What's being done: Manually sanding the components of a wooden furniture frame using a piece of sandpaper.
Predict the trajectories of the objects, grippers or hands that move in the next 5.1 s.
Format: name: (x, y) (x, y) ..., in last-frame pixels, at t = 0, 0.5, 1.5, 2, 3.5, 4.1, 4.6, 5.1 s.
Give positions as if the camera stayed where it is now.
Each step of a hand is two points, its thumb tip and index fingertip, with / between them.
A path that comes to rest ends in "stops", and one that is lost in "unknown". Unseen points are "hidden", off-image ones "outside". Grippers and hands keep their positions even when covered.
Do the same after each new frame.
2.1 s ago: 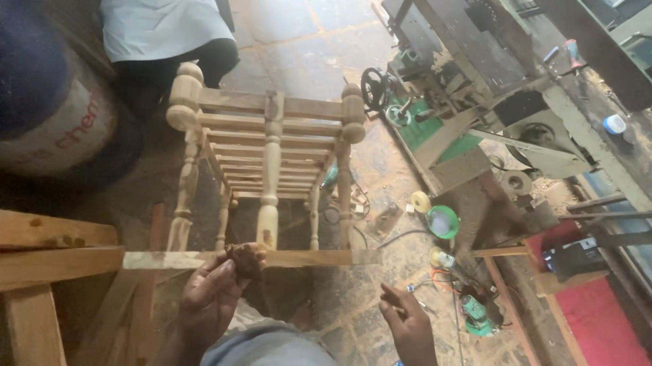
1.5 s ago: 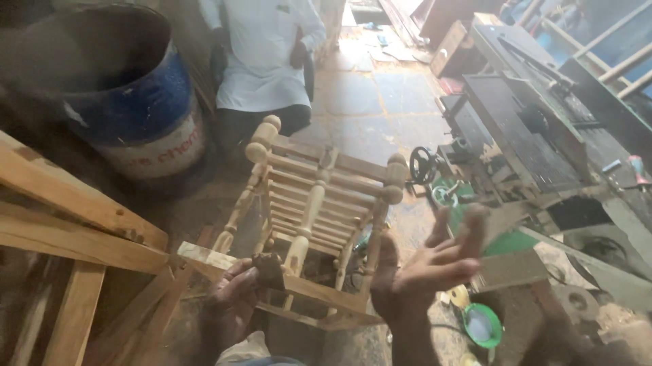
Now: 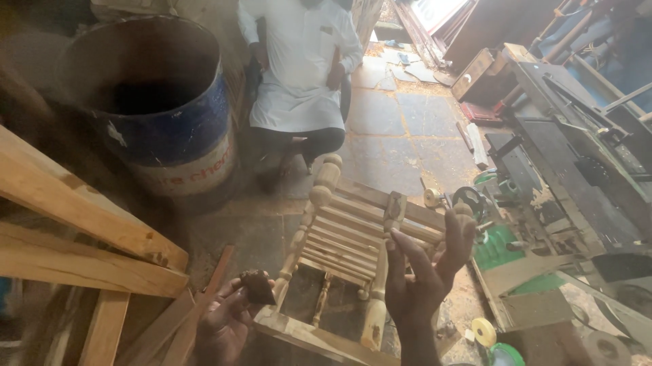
dark brown piece of sandpaper: (258, 288) (252, 288) (241, 285) (237, 286) (258, 294) (245, 289) (244, 283) (247, 280)
left hand: (242, 292)/(255, 276) (236, 292)/(250, 275) (223, 289)/(235, 273) (223, 290)/(234, 274) (237, 295)/(251, 278) (229, 295)/(241, 278) (228, 288)/(241, 272) (231, 282)/(246, 268)
right hand: (393, 244)/(394, 239) (383, 243)/(385, 236) (389, 247)/(394, 239) (390, 250)/(395, 240) (444, 235)/(471, 219) (345, 253)/(392, 197) (353, 281)/(395, 232) (358, 279)/(400, 231)

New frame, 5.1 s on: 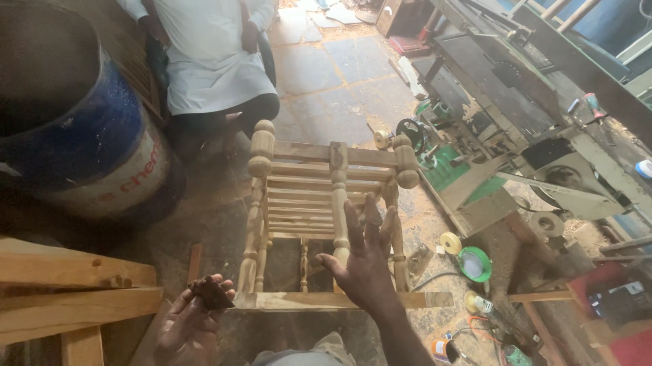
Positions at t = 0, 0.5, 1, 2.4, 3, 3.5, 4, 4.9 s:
dark brown piece of sandpaper: (211, 293) (211, 293) (200, 297) (203, 288) (209, 287) (209, 290) (262, 300) (362, 319)
left hand: (194, 300)/(207, 281) (195, 303)/(207, 283) (183, 307)/(196, 284) (188, 295)/(199, 277) (193, 294)/(205, 274) (194, 298)/(203, 279) (199, 310)/(208, 287) (348, 330)/(352, 310)
right hand: (321, 260)/(348, 202) (320, 260)/(349, 201) (348, 258)/(386, 206) (367, 281)/(391, 238) (367, 283)/(391, 242) (366, 284)/(388, 242) (369, 285)/(389, 242) (406, 305)/(392, 289)

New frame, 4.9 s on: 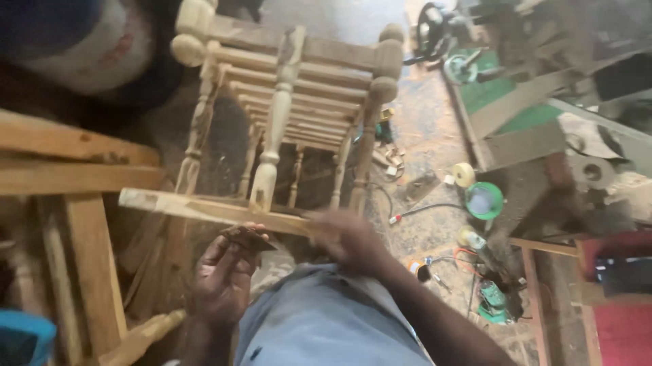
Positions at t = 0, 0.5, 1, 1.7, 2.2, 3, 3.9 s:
slatted wooden table frame with turned legs: (285, 127) (285, 127) (285, 127) (285, 127) (285, 127) (291, 143) (304, 89)
dark brown piece of sandpaper: (248, 239) (182, 306) (111, 261) (15, 136) (32, 83) (85, 36) (71, 50)
left hand: (226, 247)/(239, 229) (169, 321)/(171, 298) (89, 269)/(103, 249) outside/(15, 125) (18, 88)/(29, 74) (68, 33)/(88, 29) (54, 48)/(66, 37)
right hand: (302, 234)/(294, 215) (272, 271)/(259, 249) (246, 278)/(247, 269) (274, 228)/(267, 213) (287, 215)/(261, 192) (315, 243)/(299, 213) (319, 113)/(314, 100)

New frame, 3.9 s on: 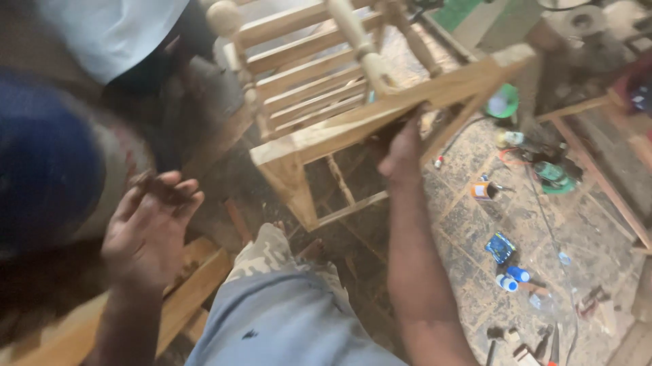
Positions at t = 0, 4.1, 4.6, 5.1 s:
slatted wooden table frame with turned legs: (351, 91) (424, 185) (369, 132) (322, 50)
dark brown piece of sandpaper: (163, 189) hidden hidden outside
right hand: (427, 105)/(389, 96) (350, 96)/(359, 110) (312, 77)/(314, 79) (369, 177)/(373, 186)

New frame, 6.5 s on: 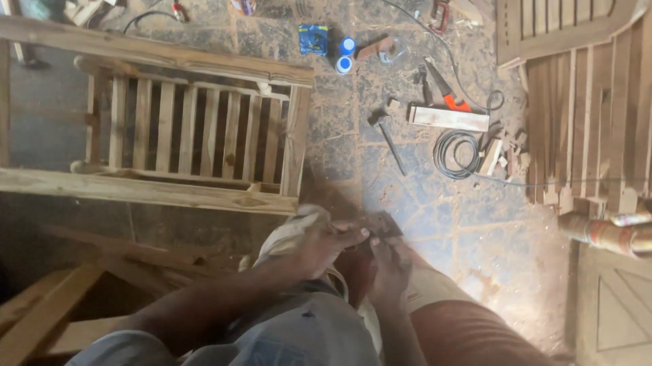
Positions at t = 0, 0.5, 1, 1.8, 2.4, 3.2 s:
dark brown piece of sandpaper: (380, 226) (530, 208) outside outside outside outside
left hand: (364, 233)/(374, 231) (353, 200)/(358, 192) (314, 180)/(278, 158) (351, 117)/(339, 122) outside outside

